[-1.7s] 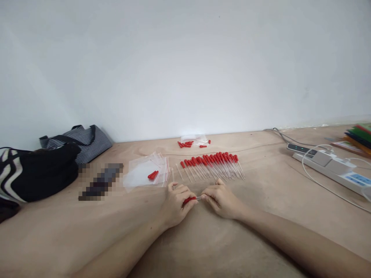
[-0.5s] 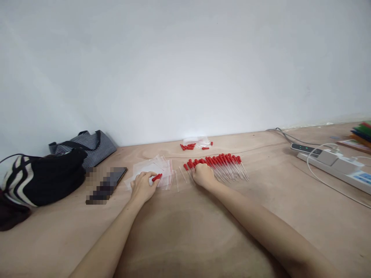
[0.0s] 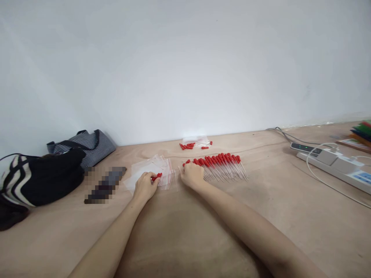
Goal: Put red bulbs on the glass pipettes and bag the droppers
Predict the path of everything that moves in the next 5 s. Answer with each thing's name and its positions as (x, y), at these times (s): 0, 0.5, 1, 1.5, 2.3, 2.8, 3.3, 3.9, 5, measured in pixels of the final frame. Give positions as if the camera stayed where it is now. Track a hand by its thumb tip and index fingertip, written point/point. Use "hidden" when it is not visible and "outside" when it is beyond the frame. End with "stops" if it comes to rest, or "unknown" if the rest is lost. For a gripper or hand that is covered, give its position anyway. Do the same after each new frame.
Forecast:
red rubber bulb: (157, 178) (159, 178) (192, 191) (195, 191) (193, 199) (193, 202) (194, 205) (193, 201) hidden
glass pipette: (191, 176) (201, 180) (213, 183) (207, 191) (205, 197) (204, 200) (204, 203) (204, 200) hidden
glass pipette: (177, 179) (177, 179) (177, 179) (177, 179) (177, 179) (177, 179) (177, 179) (177, 179) (184, 179)
left hand: (158, 178)/(157, 178) (160, 178)/(159, 180) (190, 192)/(194, 189) (194, 193)/(199, 193) (198, 199)/(198, 203) (198, 202)/(198, 207) (199, 203)/(199, 209) (198, 201)/(198, 204) (162, 175)/(166, 174)
right hand: (184, 172)/(186, 171) (186, 172)/(186, 172) (222, 188)/(213, 183) (214, 195)/(204, 194) (214, 198)/(206, 199) (208, 200)/(208, 206) (204, 200)/(207, 212) (204, 198)/(205, 209) (183, 175)/(187, 174)

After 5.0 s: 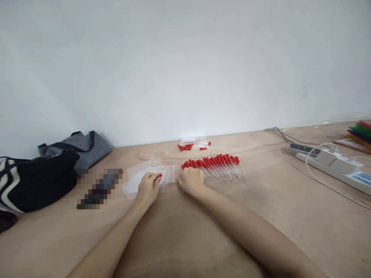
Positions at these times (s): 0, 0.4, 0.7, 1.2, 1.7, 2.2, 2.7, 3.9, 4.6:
red rubber bulb: (158, 176) (172, 182) (186, 194) (190, 198) (190, 196) (189, 201) (190, 205) hidden hidden
glass pipette: (182, 181) (182, 179) (209, 185) (203, 196) (202, 196) (202, 198) (201, 203) hidden hidden
left hand: (160, 178)/(163, 177) (173, 184)/(177, 182) (188, 195)/(191, 193) (194, 199)/(198, 198) (193, 197)/(197, 197) (195, 201)/(197, 203) (197, 204)/(198, 209) (163, 181)/(163, 176) (154, 181)/(155, 186)
right hand: (181, 177)/(185, 176) (185, 178)/(186, 178) (214, 187)/(210, 187) (210, 200)/(204, 200) (208, 201)/(201, 201) (209, 199)/(201, 200) (206, 201)/(208, 208) (209, 172)/(209, 172) (210, 173)/(210, 176)

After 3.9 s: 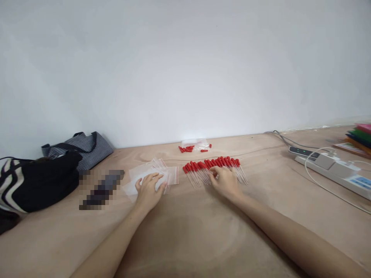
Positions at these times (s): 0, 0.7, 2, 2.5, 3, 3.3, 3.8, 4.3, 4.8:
clear zip bag: (157, 178) (156, 179) (189, 206) (189, 205) (194, 203) (193, 202) (194, 202) (195, 201) (204, 201)
red-bulbed glass dropper: hidden hidden hidden hidden hidden (227, 162) (224, 158) (224, 184) (208, 206)
left hand: (165, 182)/(165, 177) (156, 182)/(156, 187) (207, 228)/(204, 193) (208, 225)/(206, 193) (205, 219)/(204, 192) (205, 218)/(204, 193) (207, 218)/(205, 193) (209, 214)/(205, 189) (214, 213)/(210, 200)
right hand: (210, 174)/(210, 174) (212, 174)/(212, 177) (210, 207)/(211, 206) (215, 242)/(201, 220) (218, 221)/(211, 212) (225, 163)/(226, 160) (224, 159)/(225, 153) (227, 179)/(229, 175) (215, 202)/(214, 207)

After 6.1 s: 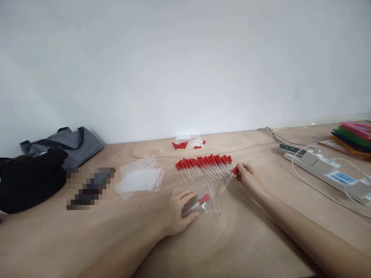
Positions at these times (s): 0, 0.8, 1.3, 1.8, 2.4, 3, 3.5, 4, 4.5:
red-bulbed glass dropper: (231, 178) (201, 207) (200, 207) (200, 207) (200, 207) hidden hidden hidden hidden
red-bulbed glass dropper: hidden hidden (223, 162) (229, 172) (234, 182) (202, 199) (199, 201) stops
red-bulbed glass dropper: hidden hidden hidden hidden hidden hidden hidden (216, 161) (227, 177)
left hand: (197, 215)/(199, 196) (197, 214)/(199, 197) (197, 215)/(199, 198) (197, 214)/(197, 193) (196, 214)/(195, 189) stops
right hand: (236, 162)/(236, 169) (214, 195)/(215, 195) (216, 157)/(218, 159) (235, 157)/(234, 158) (245, 168)/(244, 169) (209, 187)/(211, 190) (216, 177)/(216, 180) (210, 154)/(212, 156) (235, 162)/(237, 168)

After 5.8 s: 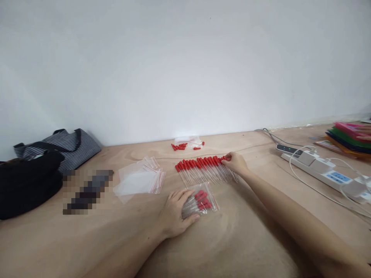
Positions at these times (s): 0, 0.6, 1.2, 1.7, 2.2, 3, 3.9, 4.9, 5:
clear zip bag: (195, 201) (195, 200) (195, 200) (196, 199) (196, 198) (178, 205) (171, 189) (171, 181) (171, 181)
red-bulbed glass dropper: (227, 163) (230, 169) (217, 182) (200, 194) (197, 196) hidden hidden hidden hidden
left hand: (197, 216)/(196, 192) (196, 216)/(196, 191) (196, 215)/(195, 189) (196, 216)/(196, 190) (197, 215)/(198, 191) (170, 208)/(182, 202) (168, 209)/(171, 202) (162, 192)/(165, 193) (163, 193)/(167, 193)
right hand: (224, 162)/(224, 161) (231, 159)/(229, 157) (220, 176)/(225, 176) (205, 184)/(208, 185) (205, 192)/(203, 191) (208, 186)/(209, 189) (195, 192)/(187, 188) (186, 189)/(188, 190) (186, 188)/(188, 189)

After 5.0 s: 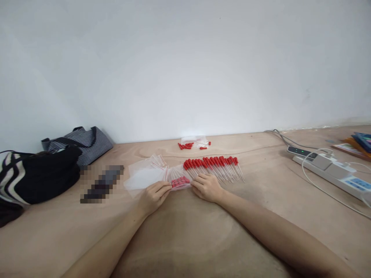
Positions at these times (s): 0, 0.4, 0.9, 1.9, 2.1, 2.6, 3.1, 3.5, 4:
clear zip bag: (145, 178) (145, 178) (145, 178) (145, 178) (145, 178) (145, 178) (142, 176) (176, 194) (192, 204)
left hand: (169, 189)/(173, 189) (171, 190)/(174, 190) (174, 190)/(179, 190) (171, 189)/(175, 189) (170, 188)/(169, 191) (161, 180)/(162, 171) (153, 176)/(153, 180) (185, 200)/(190, 199) (208, 220)/(204, 192)
right hand: (192, 186)/(193, 187) (192, 185)/(192, 187) (190, 187)/(191, 188) (188, 188)/(189, 189) (188, 185)/(192, 188) (214, 181)/(214, 183) (228, 171)/(226, 173) (222, 168)/(220, 169) (209, 169)/(212, 170)

